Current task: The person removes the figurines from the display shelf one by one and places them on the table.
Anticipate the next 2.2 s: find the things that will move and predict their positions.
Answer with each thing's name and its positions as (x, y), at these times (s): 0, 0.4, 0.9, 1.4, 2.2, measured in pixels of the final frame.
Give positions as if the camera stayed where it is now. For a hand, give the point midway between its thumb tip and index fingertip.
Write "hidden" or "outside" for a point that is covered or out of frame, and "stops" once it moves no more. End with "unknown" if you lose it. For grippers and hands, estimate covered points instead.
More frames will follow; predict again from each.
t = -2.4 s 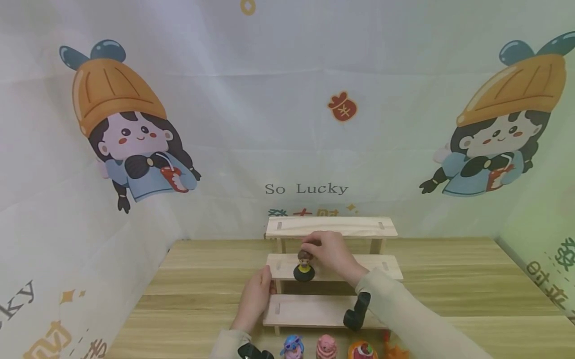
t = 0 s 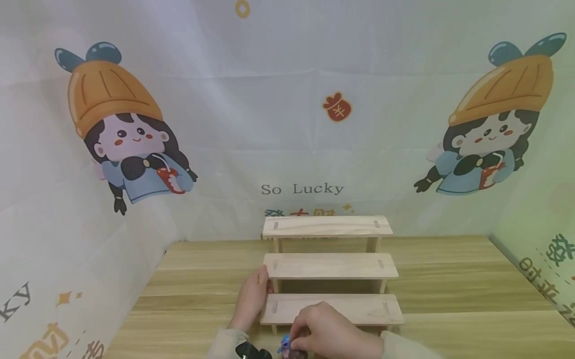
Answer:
right hand: (284, 333) (282, 345) stops

